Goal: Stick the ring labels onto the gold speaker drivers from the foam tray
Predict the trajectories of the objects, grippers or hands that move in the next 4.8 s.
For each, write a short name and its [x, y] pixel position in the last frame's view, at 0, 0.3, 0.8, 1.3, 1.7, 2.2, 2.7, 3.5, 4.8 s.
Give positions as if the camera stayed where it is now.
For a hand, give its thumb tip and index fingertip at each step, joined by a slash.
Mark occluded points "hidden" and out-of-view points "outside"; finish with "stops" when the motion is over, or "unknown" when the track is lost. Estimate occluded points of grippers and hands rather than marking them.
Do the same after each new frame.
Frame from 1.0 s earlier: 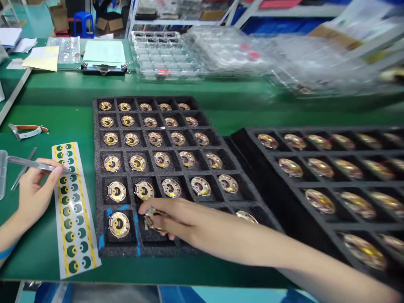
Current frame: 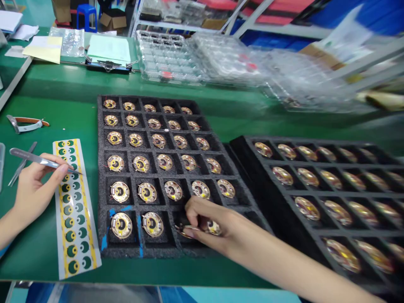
gold speaker driver: [186, 227] [113, 162] [80, 159] [82, 160] [82, 159] [81, 157] [81, 158] [89, 149] [74, 132]
wide metal tweezers: [43, 161] [40, 160] [45, 168] [50, 170] [49, 158] [43, 160] [50, 168] [29, 146] [33, 144]
left hand: [65, 167]/[67, 168] [61, 162]/[59, 162] [65, 168]/[68, 166] [69, 168]/[72, 168] [65, 159]/[64, 160] [63, 161]/[63, 161] [69, 167]/[73, 164] [46, 144]/[44, 146] [43, 142]/[45, 144]
right hand: [181, 220]/[195, 228] [103, 162]/[112, 159] [80, 155]/[72, 154] [83, 159]/[70, 157] [81, 165]/[67, 157] [83, 165]/[72, 155] [82, 166]/[71, 158] [79, 157]/[79, 147] [71, 139]/[67, 132]

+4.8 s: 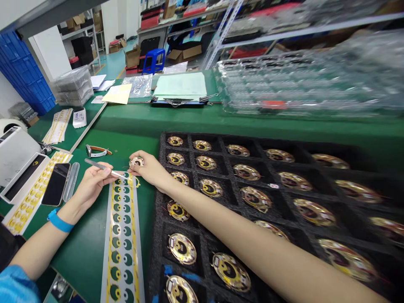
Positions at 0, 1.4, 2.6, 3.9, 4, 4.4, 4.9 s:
gold speaker driver: [136, 162] [157, 207] [155, 206] [158, 215] [156, 213] stops
wide metal tweezers: [105, 168] [116, 190] [115, 195] [101, 182] [103, 182] [102, 179] [97, 175]
yellow ring label: [133, 182] [156, 206] [155, 206] [159, 214] [157, 213] [155, 211] [155, 210]
left hand: [114, 170]/[112, 169] [132, 194]/[131, 193] [133, 198]/[136, 198] [116, 184]/[114, 182] [116, 182]/[115, 181] [117, 181]/[114, 179] [116, 178]/[112, 175]
right hand: [131, 167]/[129, 160] [153, 218]/[146, 197] [153, 215]/[147, 198] [146, 213]/[151, 210] [149, 208]/[150, 207] [149, 211]/[147, 202] [150, 210]/[144, 201]

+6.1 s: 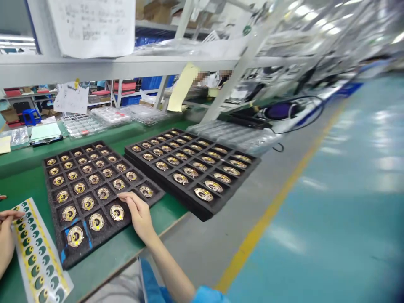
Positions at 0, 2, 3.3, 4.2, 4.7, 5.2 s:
wide metal tweezers: hidden [17, 158] outside [23, 214] [30, 216] [3, 210]
sheet of yellow ring labels: [37, 251] [73, 191] [53, 243] [37, 234] stops
left hand: [11, 217]/[15, 215] [32, 158]/[39, 153] outside [33, 210]/[30, 213] [35, 210]/[35, 212] [11, 210]/[13, 210]
right hand: [125, 197]/[115, 199] [63, 192]/[61, 188] [39, 235]/[40, 231] unknown

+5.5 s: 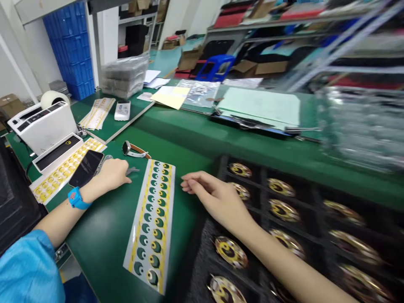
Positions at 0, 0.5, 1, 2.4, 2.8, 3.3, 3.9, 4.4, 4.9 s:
wide metal tweezers: [145, 157] [141, 152] [138, 147] [134, 235] [133, 236] [133, 236] [133, 236] [132, 232] [135, 225]
slim metal tweezers: [131, 171] [170, 188] [161, 177] [165, 179] [154, 177] [124, 167] stops
smartwatch with brown and white strap: [135, 151] [135, 151] [135, 151] [135, 151] [135, 151] [130, 143] [158, 163] [170, 168] [185, 181]
left hand: [126, 177]/[123, 175] [155, 175]/[156, 170] [140, 152]/[139, 157] [147, 250]/[141, 248] [144, 249]/[140, 250] [144, 250]/[140, 249] [145, 249]/[140, 250] [146, 248]/[139, 247] [149, 243]/[142, 239]
right hand: [185, 180]/[182, 181] [196, 172]/[187, 174] [176, 183]/[172, 183] [186, 181]/[179, 184] [171, 187]/[167, 187] [127, 146]/[133, 144] [161, 172]/[163, 172] [172, 179]/[170, 178] [200, 206]/[192, 205]

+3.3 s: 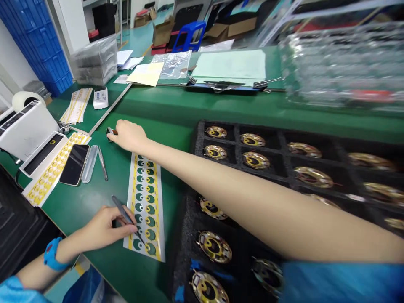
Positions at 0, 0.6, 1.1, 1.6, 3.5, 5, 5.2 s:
gold speaker driver: hidden outside outside outside outside [233, 220] [232, 222]
wide metal tweezers: [128, 219] [127, 219] [125, 215] [125, 208] [186, 178] [161, 164] [161, 163]
smartwatch with brown and white strap: [112, 133] [139, 146] [151, 148] [166, 157] stops
yellow ring label: hidden hidden hidden hidden [226, 230] [203, 192] [202, 192]
left hand: [138, 228]/[136, 229] [138, 227]/[136, 229] [139, 226]/[135, 227] [138, 221]/[134, 219] [203, 191]/[191, 188] [173, 167]/[167, 168] [173, 166]/[167, 169]
right hand: [109, 136]/[115, 133] [143, 153]/[145, 153] [154, 157]/[152, 157] [178, 175]/[172, 176] outside [211, 219]/[193, 205] [206, 229]/[193, 209]

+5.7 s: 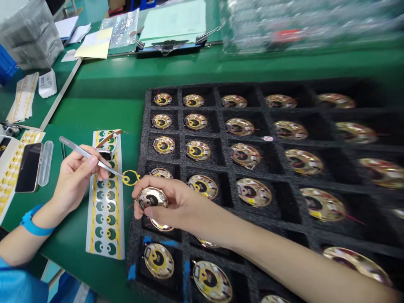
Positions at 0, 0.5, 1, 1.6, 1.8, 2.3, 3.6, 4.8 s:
gold speaker driver: [153, 201] [141, 194] [141, 197] stops
wide metal tweezers: [91, 157] [101, 164] [106, 168] [106, 169] [106, 169] [104, 167] stops
yellow ring label: [131, 178] [138, 194] [140, 198] stops
left hand: [101, 157]/[100, 159] [116, 170]/[113, 169] [125, 177]/[118, 174] [127, 178]/[118, 175] [127, 181]/[120, 176] [123, 179]/[118, 177] [127, 181]/[119, 179] [123, 182]/[122, 181]
right hand: [140, 213]/[134, 202] [141, 208]/[124, 184] [142, 210]/[123, 185] [138, 213]/[118, 185] [139, 212]/[119, 186] [137, 215]/[118, 185] [136, 210]/[115, 184] [137, 203]/[119, 185]

